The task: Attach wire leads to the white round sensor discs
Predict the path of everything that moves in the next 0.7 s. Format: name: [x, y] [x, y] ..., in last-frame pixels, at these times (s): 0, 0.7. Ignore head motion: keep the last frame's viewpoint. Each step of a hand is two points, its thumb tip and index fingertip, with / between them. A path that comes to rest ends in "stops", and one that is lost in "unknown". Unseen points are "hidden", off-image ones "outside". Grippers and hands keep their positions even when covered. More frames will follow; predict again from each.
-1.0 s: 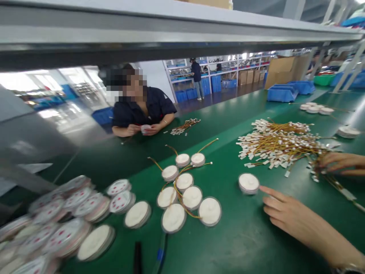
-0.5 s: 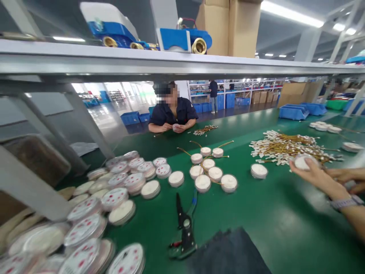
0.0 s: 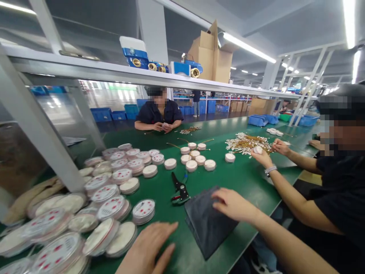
left hand: [179, 236]/[183, 218] [186, 246]/[197, 233]
right hand: [216, 198]/[214, 191] [212, 204]/[210, 189]

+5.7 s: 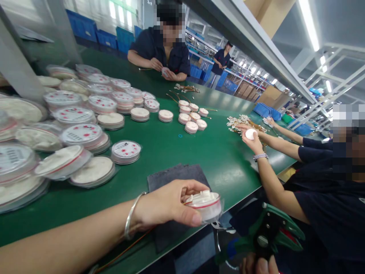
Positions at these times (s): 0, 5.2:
green and black wire stripper: [267, 233] [257, 173]
white sensor disc with wire lead: [204, 205] [212, 163]
left hand: [203, 226]/[211, 197] [212, 181]/[211, 157]
right hand: [256, 127]/[242, 130] [250, 187]/[238, 195]

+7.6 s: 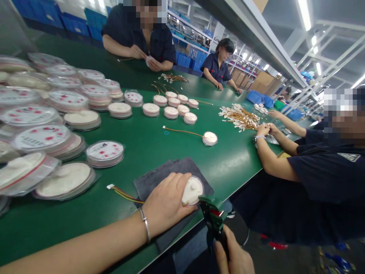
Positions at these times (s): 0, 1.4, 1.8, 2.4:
green and black wire stripper: [213, 218] hidden hidden [249, 218]
white sensor disc with wire lead: [192, 191] [196, 205] [195, 217] [210, 156]
left hand: [196, 205]/[192, 179] [201, 225]/[203, 199] [197, 245]/[205, 205] [211, 167]/[214, 150]

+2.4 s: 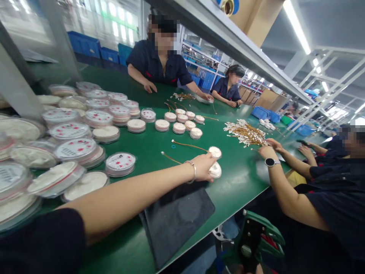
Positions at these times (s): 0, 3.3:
left hand: [215, 181]/[218, 165] [189, 244]/[208, 203]

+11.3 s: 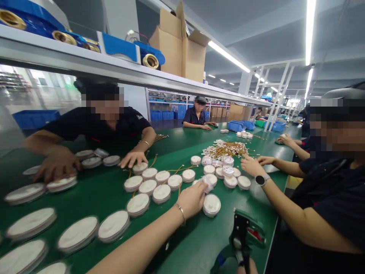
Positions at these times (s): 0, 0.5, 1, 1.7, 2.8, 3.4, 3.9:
green and black wire stripper: hidden [241, 222] [243, 231] [248, 246] hidden [257, 258] [257, 259]
left hand: [206, 194]/[207, 185] [198, 165]/[195, 162] unknown

